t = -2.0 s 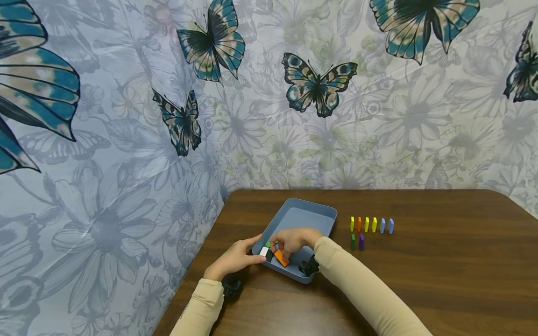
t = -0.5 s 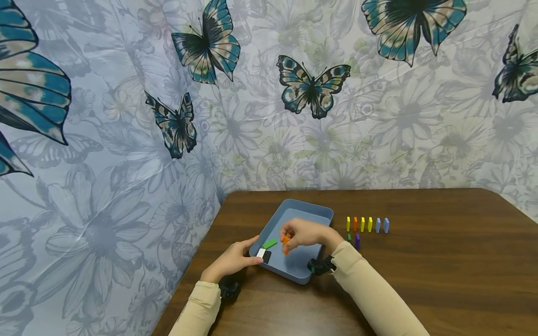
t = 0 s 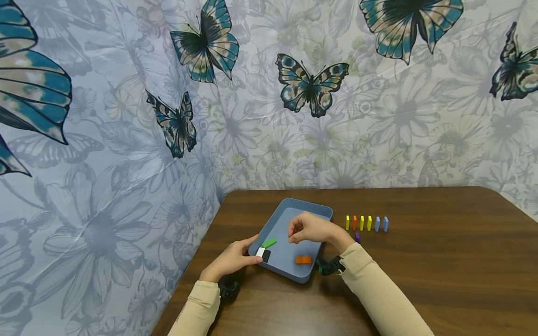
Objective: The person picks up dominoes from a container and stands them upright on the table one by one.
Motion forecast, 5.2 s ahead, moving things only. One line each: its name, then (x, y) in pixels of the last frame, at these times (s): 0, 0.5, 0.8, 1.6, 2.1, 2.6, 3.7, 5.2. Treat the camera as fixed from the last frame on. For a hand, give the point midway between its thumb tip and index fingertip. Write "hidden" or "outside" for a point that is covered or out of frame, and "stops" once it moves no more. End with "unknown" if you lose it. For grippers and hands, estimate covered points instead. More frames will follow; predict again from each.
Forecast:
orange domino: (303, 260) (303, 260) (303, 260) (307, 261) (307, 259) (305, 257) (314, 236) (367, 232)
right hand: (290, 243) (292, 253) (296, 254) (299, 261) (300, 262) (299, 258) (308, 232) (367, 229)

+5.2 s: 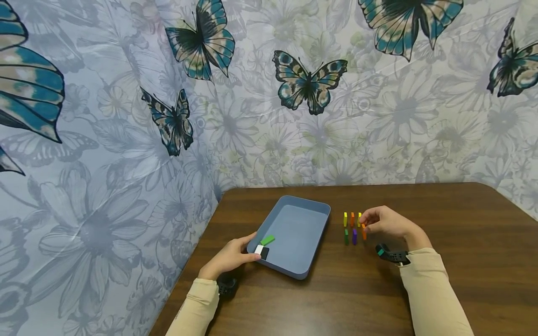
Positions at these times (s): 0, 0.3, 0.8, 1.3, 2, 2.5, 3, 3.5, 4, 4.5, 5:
right hand: (364, 229) (363, 232) (364, 236) (365, 236) (325, 221) (283, 230) (273, 233) (270, 238) stops

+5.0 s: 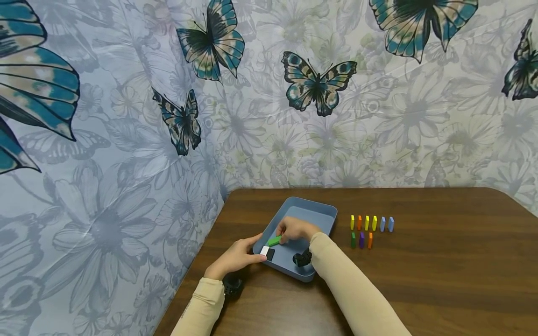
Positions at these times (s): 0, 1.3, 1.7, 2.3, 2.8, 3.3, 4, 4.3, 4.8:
green domino: (275, 241) (285, 228) (291, 228) (311, 221) (344, 217) (371, 220) (375, 241) (374, 248) (372, 247)
right hand: (279, 242) (288, 228) (294, 226) (313, 216) (346, 213) (375, 216) (376, 236) (374, 244) (374, 245)

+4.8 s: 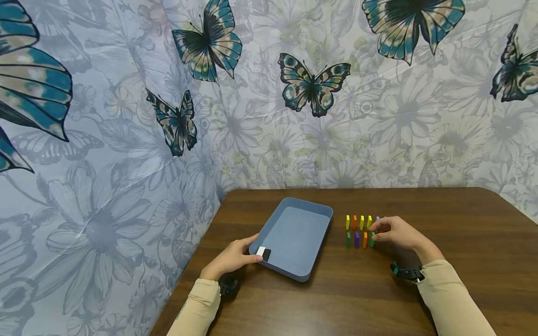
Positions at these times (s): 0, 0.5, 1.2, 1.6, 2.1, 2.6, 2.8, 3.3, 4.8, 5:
right hand: (373, 237) (372, 236) (374, 228) (342, 216) (291, 215) (268, 235) (265, 240) (265, 250) (272, 257) (272, 258)

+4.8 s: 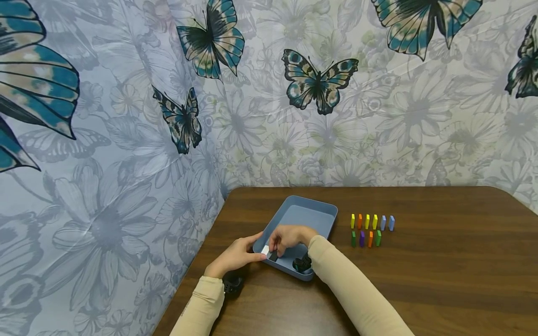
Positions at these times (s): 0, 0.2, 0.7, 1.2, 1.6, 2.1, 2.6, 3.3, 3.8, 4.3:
black domino: (274, 256) (274, 255) (274, 255) (272, 254) (271, 248) (281, 241) (294, 232) (321, 232) (352, 228) (376, 227)
right hand: (275, 257) (275, 258) (276, 258) (276, 256) (274, 249) (284, 242) (296, 228) (326, 229) (358, 223) (380, 220)

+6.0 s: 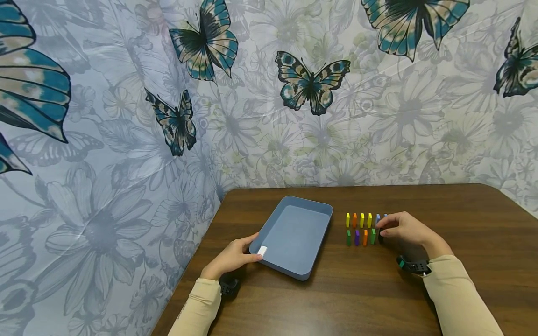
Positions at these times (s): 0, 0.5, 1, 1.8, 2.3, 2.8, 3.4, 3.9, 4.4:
right hand: (379, 233) (381, 226) (354, 210) (280, 220) (266, 239) (262, 246) (265, 251) (266, 256) (266, 258)

